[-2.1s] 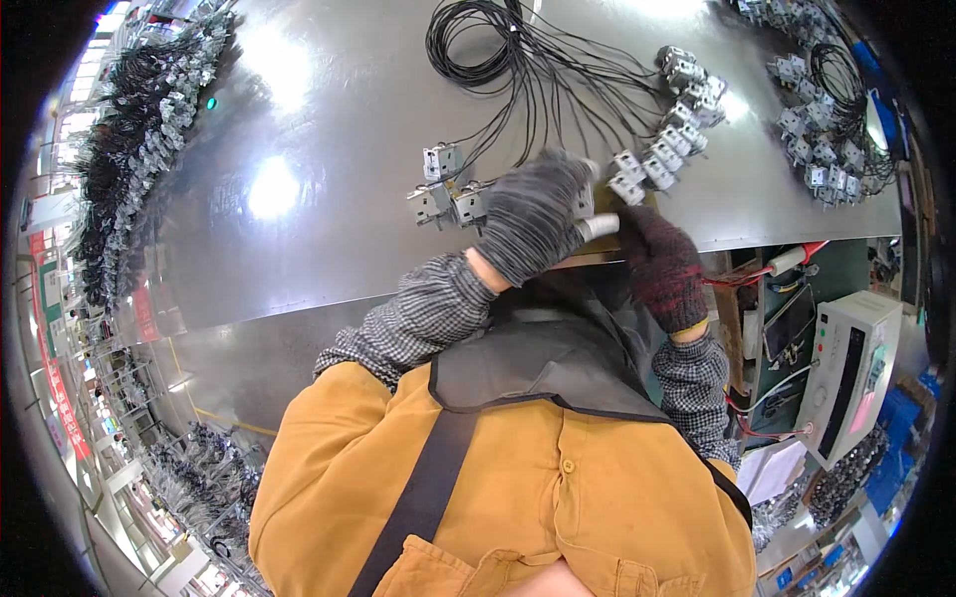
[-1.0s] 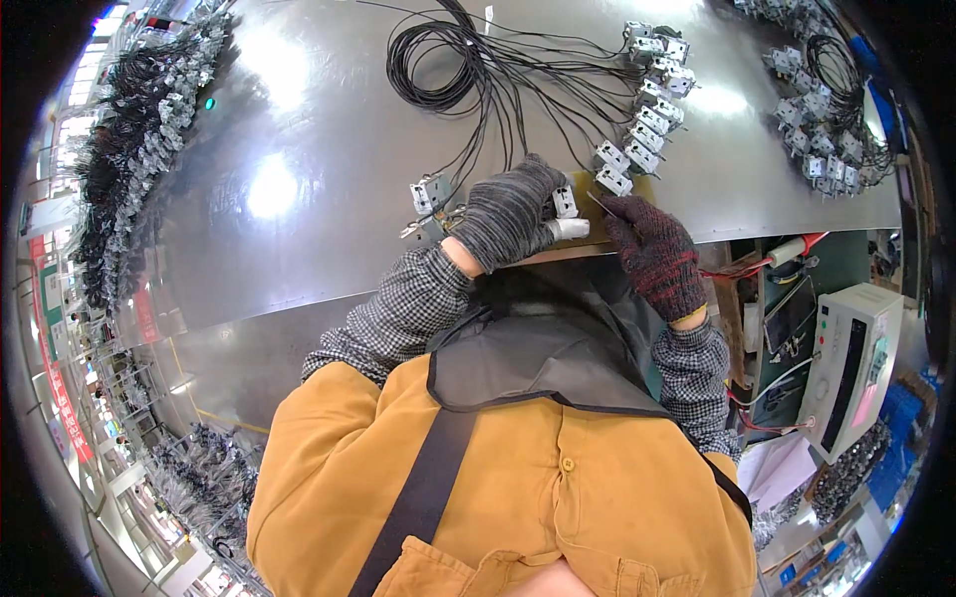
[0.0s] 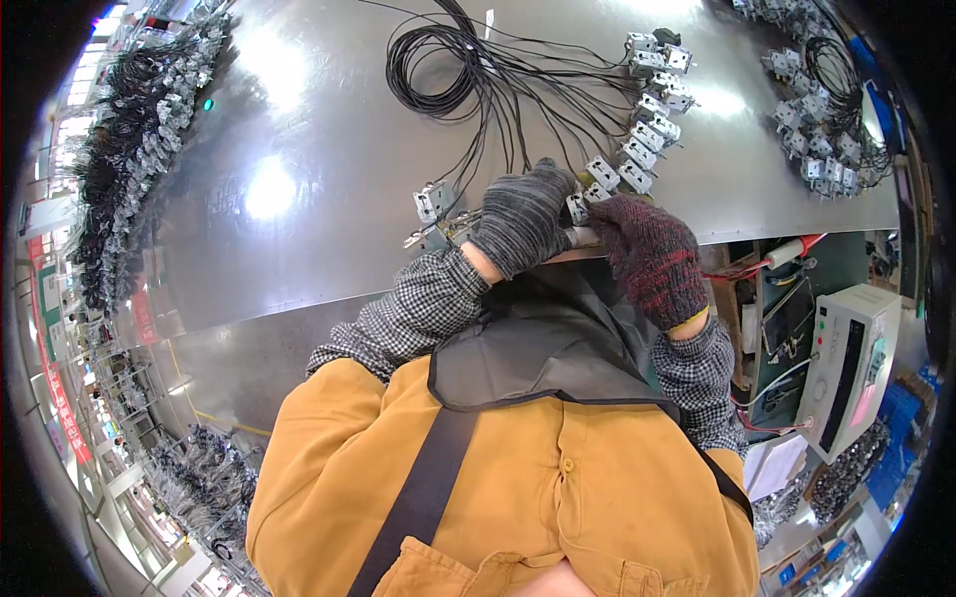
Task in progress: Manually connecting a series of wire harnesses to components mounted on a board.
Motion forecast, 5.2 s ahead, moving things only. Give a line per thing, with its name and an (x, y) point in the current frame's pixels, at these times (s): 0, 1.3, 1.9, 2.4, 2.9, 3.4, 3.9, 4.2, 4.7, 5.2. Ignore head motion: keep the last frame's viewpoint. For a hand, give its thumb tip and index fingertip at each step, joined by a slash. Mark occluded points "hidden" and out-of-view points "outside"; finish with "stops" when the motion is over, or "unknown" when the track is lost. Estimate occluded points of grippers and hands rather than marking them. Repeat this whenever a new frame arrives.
left hand: (589, 241)/(569, 190) (586, 238)/(570, 195) (586, 238)/(570, 195) (438, 271)/(441, 189) (548, 235)/(533, 169) (553, 215)/(553, 187) (587, 240)/(565, 193) (583, 236)/(564, 191) (578, 238)/(563, 187) (515, 220)/(520, 166)
right hand: (602, 228)/(599, 211) (603, 226)/(596, 210) (605, 228)/(601, 213) (577, 254)/(570, 233) (576, 246)/(568, 225) (609, 211)/(601, 191) (595, 225)/(588, 207) (603, 228)/(594, 209) (600, 231)/(594, 214) (531, 262)/(522, 241)

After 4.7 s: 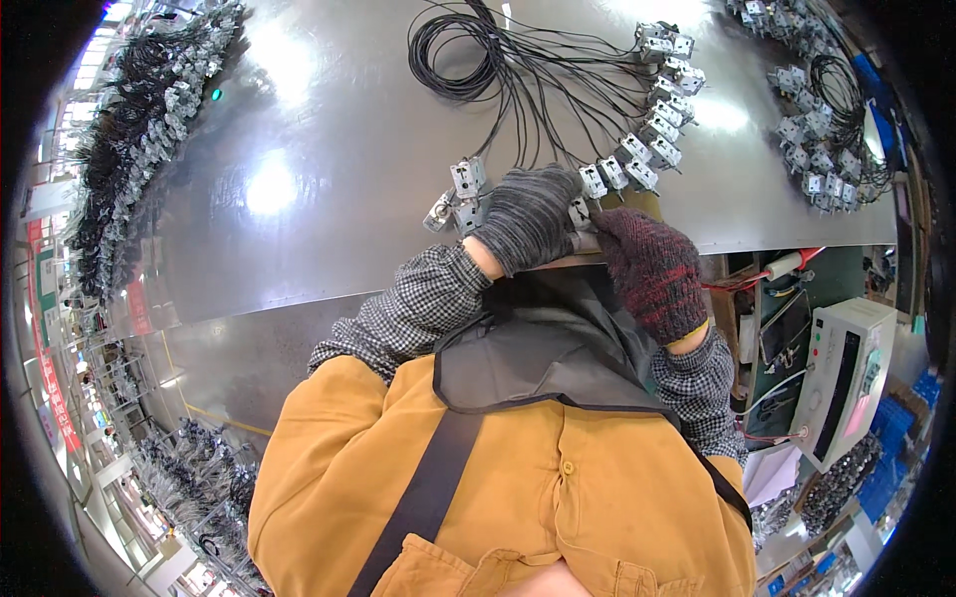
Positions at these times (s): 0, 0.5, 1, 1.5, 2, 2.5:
left hand: (584, 243)/(571, 193) (523, 223)/(530, 171) (556, 213)/(544, 167) (559, 226)/(567, 190) (578, 243)/(566, 198) (590, 245)/(574, 197)
right hand: (608, 237)/(603, 220) (539, 265)/(530, 245) (612, 221)/(602, 199) (607, 225)/(600, 203) (606, 233)/(600, 213) (611, 233)/(606, 219)

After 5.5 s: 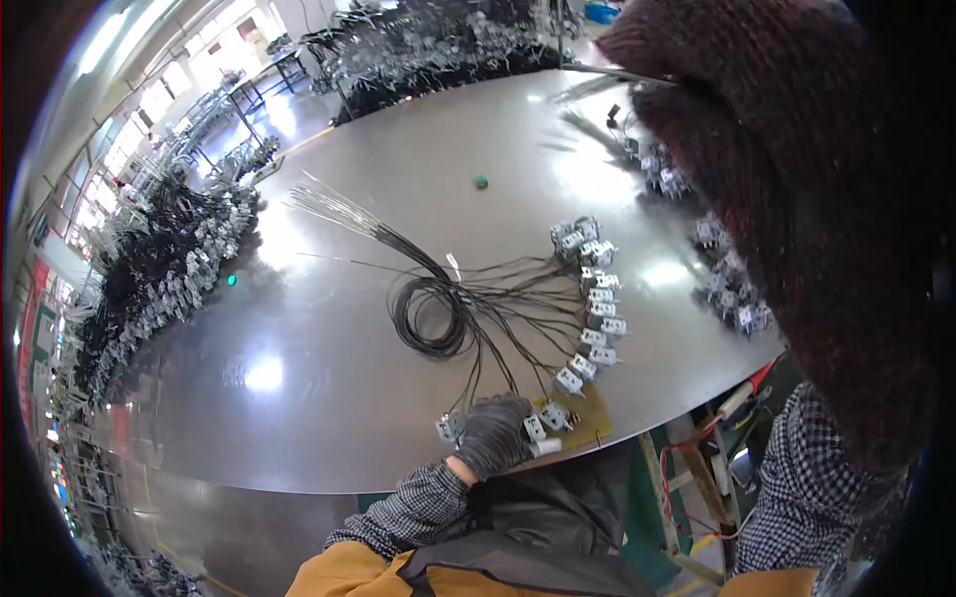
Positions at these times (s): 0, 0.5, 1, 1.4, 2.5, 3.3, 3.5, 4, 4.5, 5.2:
small yellow-handled screwdriver: hidden hidden hidden (528, 449) (546, 430) (550, 425) (551, 424) (554, 421) (548, 422) hidden
left hand: (537, 448)/(526, 413) (550, 445)/(530, 413) (545, 450)/(523, 398) (510, 468)/(503, 413) (536, 453)/(528, 417) (551, 449)/(537, 415) (539, 455)/(530, 402) (512, 429)/(507, 388) (535, 444)/(529, 412) (545, 450)/(534, 418)

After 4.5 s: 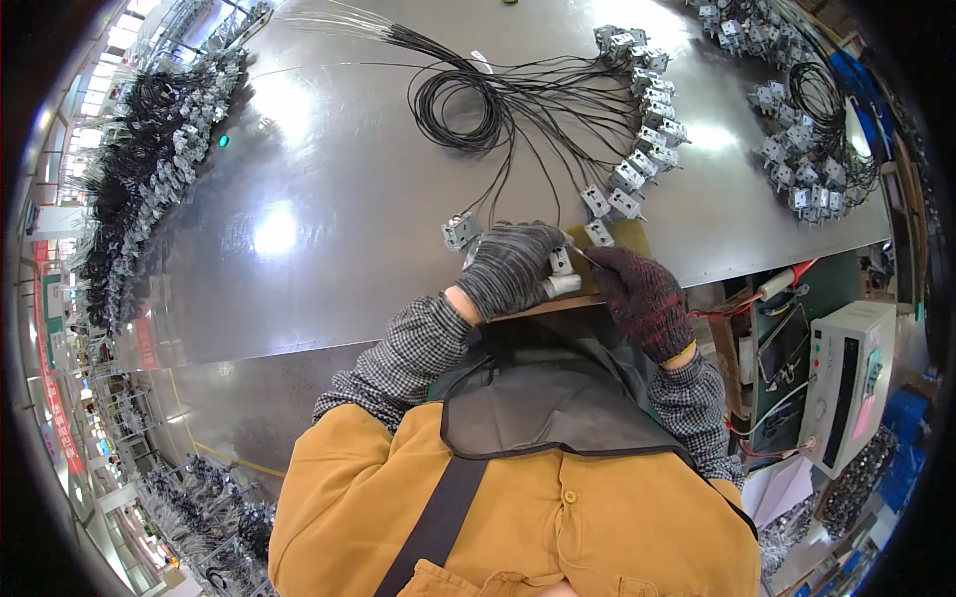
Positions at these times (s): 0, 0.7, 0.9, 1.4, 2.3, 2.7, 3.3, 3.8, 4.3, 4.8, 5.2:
left hand: (567, 282)/(561, 244) (576, 291)/(566, 251) (575, 290)/(564, 251) (499, 241)/(498, 212) (551, 267)/(545, 233) (570, 279)/(561, 244) (576, 291)/(567, 248) (576, 291)/(567, 242) (546, 264)/(533, 219) (566, 283)/(562, 245) (582, 289)/(564, 250)
right hand: (603, 271)/(595, 253) (603, 284)/(597, 266) (604, 281)/(598, 262) (574, 296)/(566, 279) (607, 268)/(601, 252) (601, 278)/(593, 259) (600, 282)/(595, 267) (602, 279)/(592, 262) (595, 282)/(588, 263) (599, 278)/(592, 260) (604, 285)/(594, 266)

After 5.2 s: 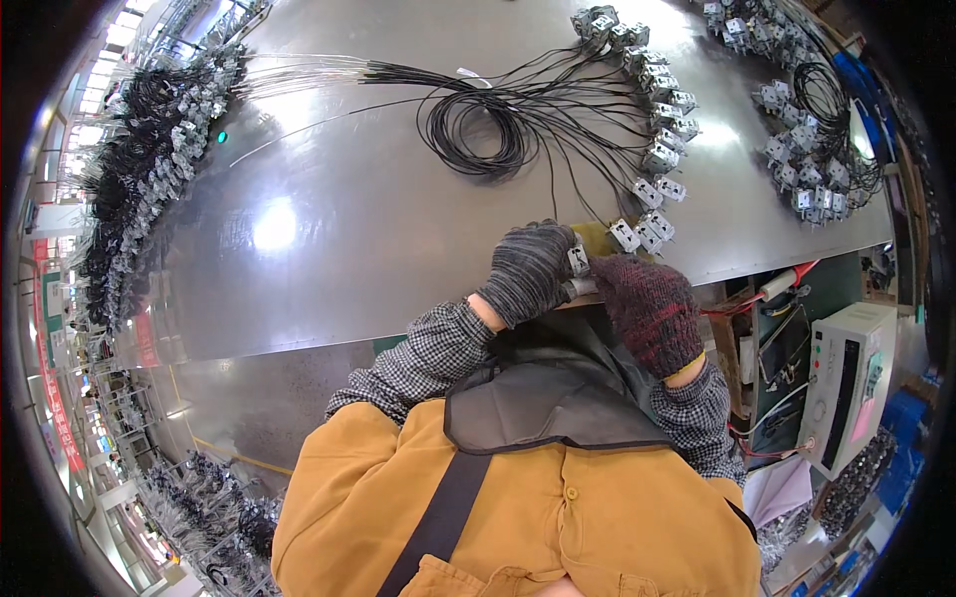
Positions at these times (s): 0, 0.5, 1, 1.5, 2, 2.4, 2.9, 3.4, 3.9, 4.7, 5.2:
bundle of black wires with metal components: (538, 116) (540, 117) (535, 103) (461, 80) (459, 86) (451, 89) (458, 99) (465, 132) (466, 139) stops
small black knob tool: hidden hidden hidden (602, 13) (602, 13) (599, 29) (633, 169) (609, 274) (607, 287) (577, 301) (585, 304)
left hand: (586, 288)/(568, 248) (589, 286)/(569, 246) (534, 245)/(510, 217) (589, 105)/(559, 50) (585, 208)/(583, 151) (586, 209)/(584, 150) (556, 236)/(554, 176) (535, 290)/(532, 225) (571, 265)/(557, 234) (573, 276)/(562, 238) (586, 281)/(562, 246)
right hand: (608, 285)/(599, 266) (611, 277)/(602, 258) (676, 138)/(686, 117) (614, 163)/(602, 151) (621, 58)/(626, 30) (598, 49)/(604, 34) (609, 181)/(634, 165) (599, 275)/(595, 262) (595, 294)/(605, 271) (594, 296)/(562, 294) (582, 306)/(590, 286)

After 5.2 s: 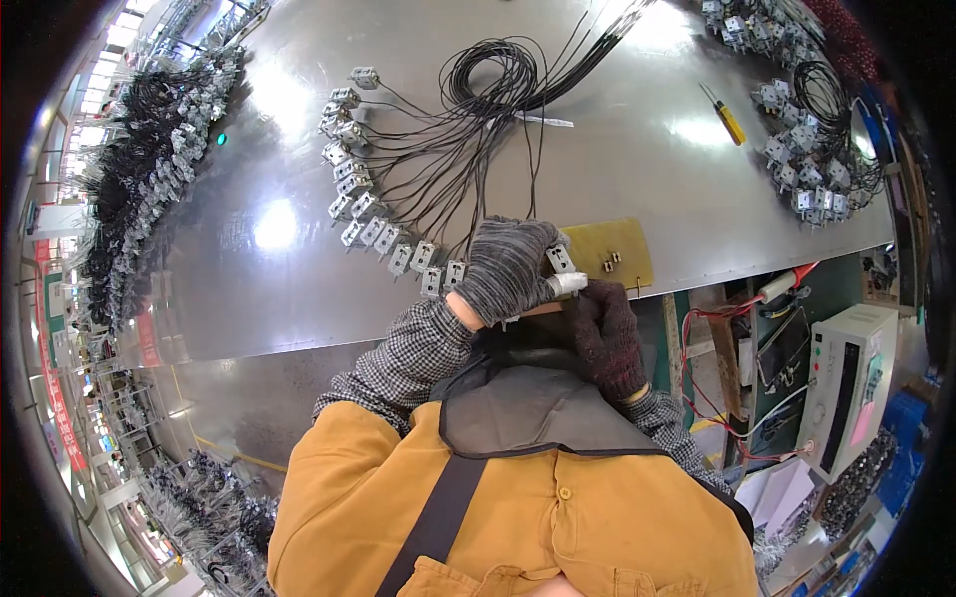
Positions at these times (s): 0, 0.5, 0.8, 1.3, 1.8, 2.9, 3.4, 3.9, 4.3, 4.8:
small black knob tool: (577, 307) (588, 299) (579, 309) (601, 271) (577, 295) (583, 304) (576, 304) (604, 275) (587, 296) (576, 308)
left hand: (579, 284)/(555, 249) (577, 270)/(558, 228) (513, 279)/(508, 245) (560, 263)/(559, 237) (561, 270)/(554, 231) (579, 281)/(559, 242) (537, 323)/(529, 267) (576, 271)/(559, 233) (577, 270)/(556, 236) (574, 283)/(557, 242)
right hand: (575, 309)/(583, 289) (605, 308)/(579, 294) (596, 298)/(564, 297) (603, 269)/(596, 262) (570, 304)/(579, 281) (564, 313)/(587, 282) (580, 309)/(564, 301) (608, 273)/(600, 260) (583, 304)/(587, 280) (576, 310)/(570, 302)

